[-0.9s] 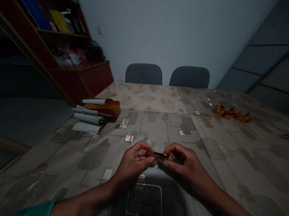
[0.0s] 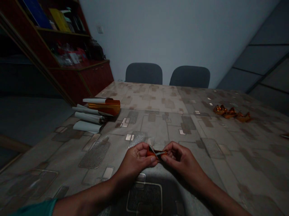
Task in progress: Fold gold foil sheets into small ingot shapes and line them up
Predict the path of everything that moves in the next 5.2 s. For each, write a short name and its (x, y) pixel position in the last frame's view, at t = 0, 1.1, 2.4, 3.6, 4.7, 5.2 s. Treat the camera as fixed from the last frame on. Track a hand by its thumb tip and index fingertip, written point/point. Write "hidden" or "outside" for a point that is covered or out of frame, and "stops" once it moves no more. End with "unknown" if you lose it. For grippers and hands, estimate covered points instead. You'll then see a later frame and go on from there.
left hand: (159, 158)/(150, 151) (156, 164)/(153, 164) (159, 159)/(150, 153) (159, 157)/(149, 153) (155, 149)/(150, 150) (154, 147)/(150, 148)

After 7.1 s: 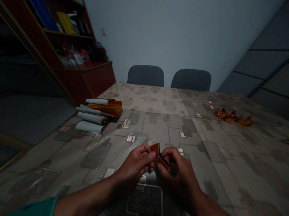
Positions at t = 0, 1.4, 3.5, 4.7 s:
folded gold foil sheet: (160, 155) (162, 164) (158, 160) (159, 161)
left hand: (157, 153)/(151, 156) (159, 163)/(154, 162) (160, 161)/(164, 159) (161, 161)/(160, 164)
right hand: (161, 162)/(162, 163) (166, 154)/(167, 176) (163, 156)/(157, 163) (159, 163)/(158, 167)

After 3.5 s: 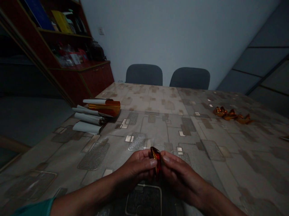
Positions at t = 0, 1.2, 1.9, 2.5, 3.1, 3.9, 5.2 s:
folded gold foil sheet: (157, 160) (157, 161) (158, 156) (161, 166) (157, 153) (156, 152) (158, 155)
left hand: (159, 161)/(163, 159) (160, 161)/(158, 163) (158, 155)/(163, 159) (158, 161)/(166, 170) (155, 152)/(161, 153) (154, 155)/(156, 157) (155, 156)/(151, 152)
right hand: (162, 156)/(155, 163) (157, 163)/(157, 167) (162, 154)/(162, 165) (166, 152)/(163, 137) (165, 157)/(159, 151) (161, 162)/(162, 159) (160, 160)/(162, 157)

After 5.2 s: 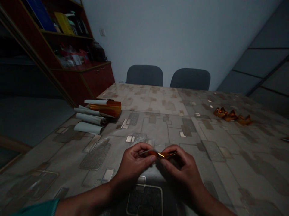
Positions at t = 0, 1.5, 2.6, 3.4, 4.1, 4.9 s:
folded gold foil sheet: (159, 155) (161, 156) (164, 151) (161, 164) (158, 153) (158, 154)
left hand: (156, 156)/(152, 152) (157, 160)/(159, 155) (158, 159)/(158, 151) (159, 163)/(165, 158) (158, 154)/(157, 154) (160, 156)/(158, 157)
right hand: (161, 161)/(163, 157) (166, 159)/(164, 160) (165, 155)/(164, 157) (163, 160)/(156, 156) (164, 154)/(163, 152) (163, 157)/(165, 163)

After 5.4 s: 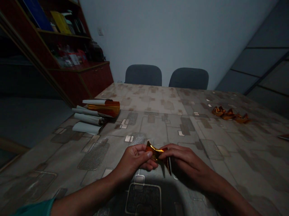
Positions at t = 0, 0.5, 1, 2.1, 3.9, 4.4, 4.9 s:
folded gold foil sheet: (158, 154) (157, 154) (158, 155) (157, 155) (160, 160) (160, 163) (159, 160)
left hand: (156, 152)/(155, 154) (159, 158)/(157, 158) (159, 159)/(158, 160) (157, 153)/(149, 151) unknown
right hand: (171, 158)/(158, 161) (164, 156)/(165, 163) (159, 160)/(164, 165) (160, 159)/(162, 154) (164, 153)/(163, 167) (162, 160)/(157, 168) (160, 162)/(157, 167)

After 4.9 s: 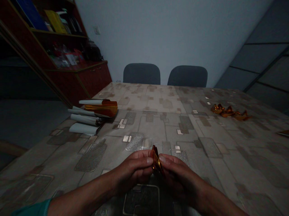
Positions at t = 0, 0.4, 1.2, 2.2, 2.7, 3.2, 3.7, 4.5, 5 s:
folded gold foil sheet: (156, 160) (157, 158) (156, 162) (157, 162) (157, 164) (157, 164) (157, 164) (156, 167) (156, 166)
left hand: (156, 159)/(160, 161) (156, 158)/(159, 158) (158, 160)/(158, 163) (159, 162)/(157, 165) (160, 164)/(157, 161) (162, 164)/(157, 161) (160, 165)/(157, 159) (161, 166)/(156, 162) (163, 167)/(155, 161)
right hand: (158, 162)/(155, 167) (158, 158)/(157, 166) (157, 159)/(154, 168) (155, 160)/(154, 166) (155, 162)/(162, 166) (154, 166)/(162, 166) stops

